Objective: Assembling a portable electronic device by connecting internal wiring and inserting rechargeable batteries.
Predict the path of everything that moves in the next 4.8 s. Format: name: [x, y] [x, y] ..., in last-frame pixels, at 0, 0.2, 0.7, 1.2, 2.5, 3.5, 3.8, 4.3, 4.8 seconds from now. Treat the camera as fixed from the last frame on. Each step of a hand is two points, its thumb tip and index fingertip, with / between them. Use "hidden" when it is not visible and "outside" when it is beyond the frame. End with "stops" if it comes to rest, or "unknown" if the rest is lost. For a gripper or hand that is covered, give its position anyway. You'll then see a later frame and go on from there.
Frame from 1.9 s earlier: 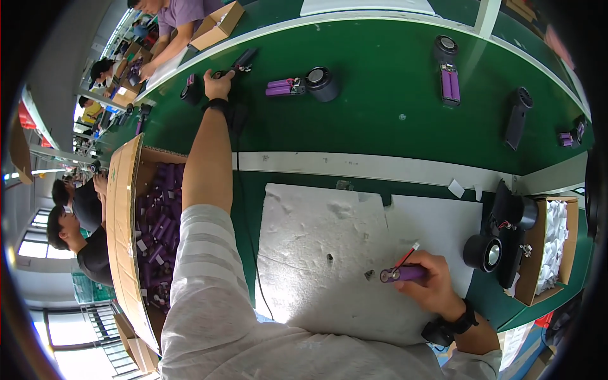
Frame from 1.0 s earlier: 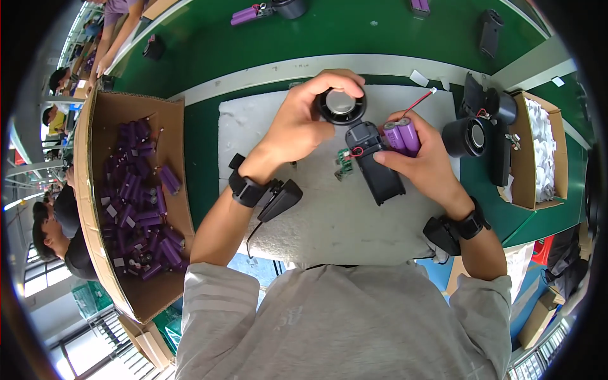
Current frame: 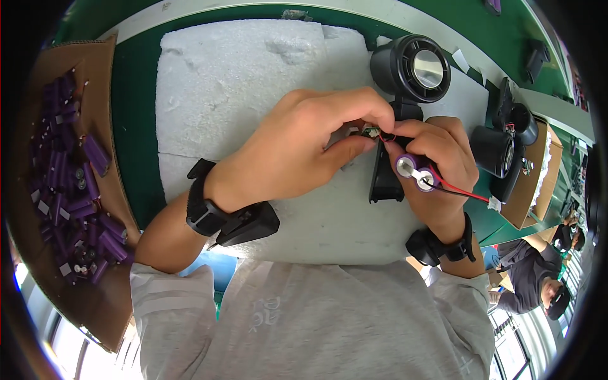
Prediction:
black handheld fan body: [404, 114] [405, 115] [400, 122] [399, 123] [395, 125] [390, 129] stops
purple battery pack with lead: [417, 170] [427, 170] [419, 175] [415, 174] [443, 171] [416, 179] [408, 189] [397, 194] [399, 202]
small green circuit board: [369, 131] [372, 128] [370, 133] [368, 148] [368, 143] [370, 142] [371, 142] [371, 146] [364, 139]
left hand: [362, 142]/[383, 127] [363, 140]/[384, 123] [363, 149]/[380, 114] [349, 152]/[380, 141] [352, 162]/[374, 150] [371, 154]/[371, 149] [368, 160]/[376, 151] [367, 168]/[382, 156] [357, 170]/[386, 133]
right hand: [387, 147]/[405, 142] [386, 145]/[408, 139] [381, 154]/[400, 143] [385, 158]/[398, 148] [402, 176]/[424, 136] [382, 176]/[386, 150] [383, 175]/[388, 154] [380, 167]/[381, 160] [380, 166]/[382, 160]

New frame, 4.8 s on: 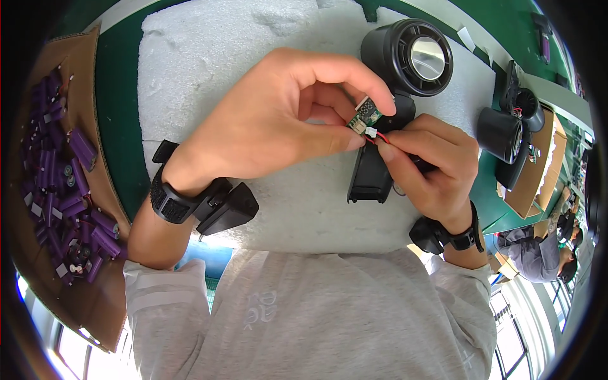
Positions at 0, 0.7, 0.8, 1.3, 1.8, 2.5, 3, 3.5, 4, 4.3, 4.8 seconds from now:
purple battery pack with lead: [403, 186] hidden hidden hidden [399, 188] [415, 172] [415, 171] [414, 172] [408, 176] [407, 177] [401, 178]
small green circuit board: [365, 116] [371, 115] [372, 113] [376, 119] [385, 119] [396, 115] [395, 118] [397, 121] [397, 115] [398, 115] [394, 121]
left hand: [358, 151]/[389, 109] [359, 151]/[387, 110] [361, 149]/[387, 105] [358, 146]/[391, 108] [349, 134]/[408, 109] [349, 119]/[390, 98] [352, 123]/[382, 109] [352, 123]/[385, 114] [362, 135]/[397, 108] [361, 128]/[394, 103] [360, 129]/[392, 104]
right hand: [382, 147]/[384, 141] [383, 150]/[388, 148] [382, 150]/[387, 146] [387, 147]/[388, 140] [379, 149]/[385, 140] [394, 133]/[410, 96] [390, 132]/[406, 98] [388, 134]/[398, 99] [386, 128]/[400, 99] [391, 126]/[406, 107] [391, 131]/[401, 113]

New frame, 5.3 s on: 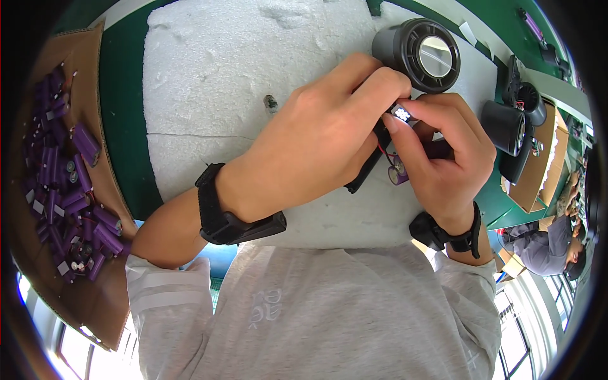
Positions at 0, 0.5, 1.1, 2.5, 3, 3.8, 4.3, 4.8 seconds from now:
black handheld fan body: [395, 103] [393, 99] [387, 99] [393, 96] [391, 108] [372, 86] [358, 58] [360, 59]
purple battery pack with lead: [403, 168] [405, 167] [407, 164] [420, 157] [403, 169] [402, 162] [422, 131] [415, 97]
small green circuit board: [400, 114] [392, 115] [387, 114] [391, 105] [373, 116] [371, 105] [357, 78] [359, 77]
white adhesive backing paper: hidden hidden hidden hidden hidden hidden [411, 139] [420, 100]
left hand: [352, 116]/[404, 91] [352, 119]/[400, 93] [357, 122]/[395, 94] [362, 121]/[394, 91] [364, 127]/[399, 101] [338, 104]/[381, 95] [320, 91]/[369, 71] [325, 90]/[370, 69]
right hand: [391, 119]/[403, 106] [394, 124]/[403, 109] [390, 124]/[401, 104] [395, 114]/[410, 99] [379, 130]/[396, 114] [388, 182]/[397, 140] [418, 155]/[411, 112] [426, 111]/[434, 100]

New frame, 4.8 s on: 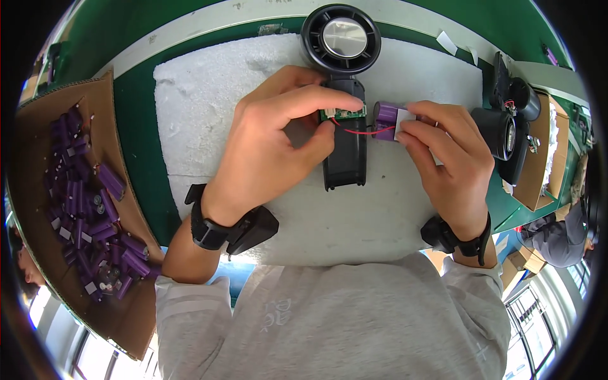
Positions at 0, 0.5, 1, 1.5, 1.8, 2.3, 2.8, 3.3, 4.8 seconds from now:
black handheld fan body: [343, 95] [353, 93] [355, 88] [359, 85] [364, 85] [363, 81] [361, 83] [366, 90] [361, 99]
purple battery pack with lead: [397, 123] [397, 124] [395, 124] [397, 123] [399, 124] [400, 123] [400, 123] [395, 194] [357, 174]
left hand: [316, 127]/[351, 104] [317, 125]/[354, 103] [318, 124]/[358, 104] [323, 120]/[359, 103] [326, 118]/[360, 102] [328, 118]/[359, 101] [323, 117]/[353, 100] [326, 126]/[363, 110] [338, 139]/[365, 109]
right hand: [412, 132]/[416, 122] [407, 140]/[415, 131] [410, 141]/[414, 134] [413, 136]/[412, 130] [427, 126]/[425, 117] [444, 124]/[448, 113] [471, 81]/[479, 40] [395, 204]/[376, 129] [363, 202]/[354, 150]

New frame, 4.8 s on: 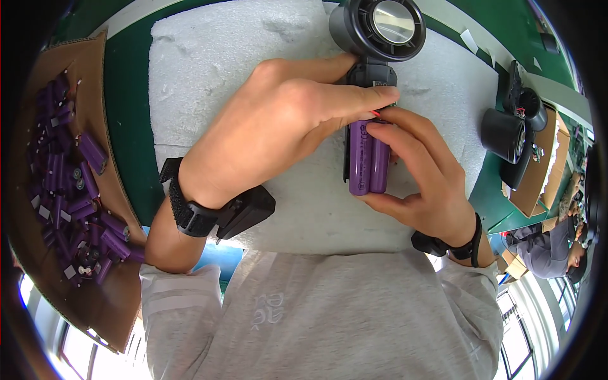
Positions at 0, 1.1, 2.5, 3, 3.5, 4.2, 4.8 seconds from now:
black handheld fan body: [373, 81] [375, 81] outside hidden hidden hidden hidden
purple battery pack with lead: [369, 157] [370, 147] [389, 30] [504, 5] stops
black handheld fan body: [507, 119] [507, 119] [507, 119] [507, 119] [507, 119] [435, 117] [435, 142]
purple battery pack with lead: [92, 151] [92, 151] [92, 151] [92, 151] [90, 149] [87, 146] [283, 29]
small green circuit board: hidden hidden hidden hidden hidden [425, 74] [395, 164]
left hand: [351, 116]/[387, 88] [348, 143]/[384, 94] [367, 85]/[377, 17] [347, 52]/[344, 4] [127, 78]/[109, 52] [78, 120]/[76, 103] outside
right hand: [368, 188]/[371, 130] [366, 176]/[388, 146] [394, 63]/[409, 6] unknown

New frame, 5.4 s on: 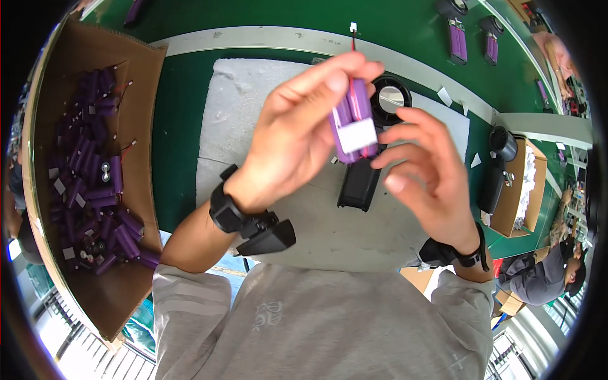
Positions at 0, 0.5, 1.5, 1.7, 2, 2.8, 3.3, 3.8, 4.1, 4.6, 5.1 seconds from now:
black handheld fan body: [375, 138] [374, 140] [388, 147] [387, 147] stops
purple battery pack with lead: [352, 120] [412, 166] [410, 187] [407, 187] [405, 189] [404, 184] [417, 164] [406, 175] [392, 190] stops
small green circuit board: [363, 173] [343, 158] [366, 167] [361, 170] [354, 166] [370, 165] [358, 153] [357, 148] [357, 148] [361, 150] [363, 151]
left hand: [327, 69]/[357, 58] [345, 168]/[350, 144] [363, 188]/[370, 163] [356, 187]/[369, 160] [340, 176]/[360, 164] [351, 175]/[370, 171] [351, 171]/[363, 165] [371, 171]/[369, 164] [372, 165]/[374, 162] [368, 170]/[381, 159] [351, 171]/[379, 146]
right hand: [389, 178]/[393, 122] [385, 176]/[401, 161] [375, 179]/[388, 170] [374, 179]/[388, 170] [373, 178]/[388, 172] [376, 175]/[392, 170] [395, 170]/[403, 145] [373, 181]/[384, 176] [375, 179]/[384, 175] [376, 176]/[381, 165] [377, 179]/[379, 168]

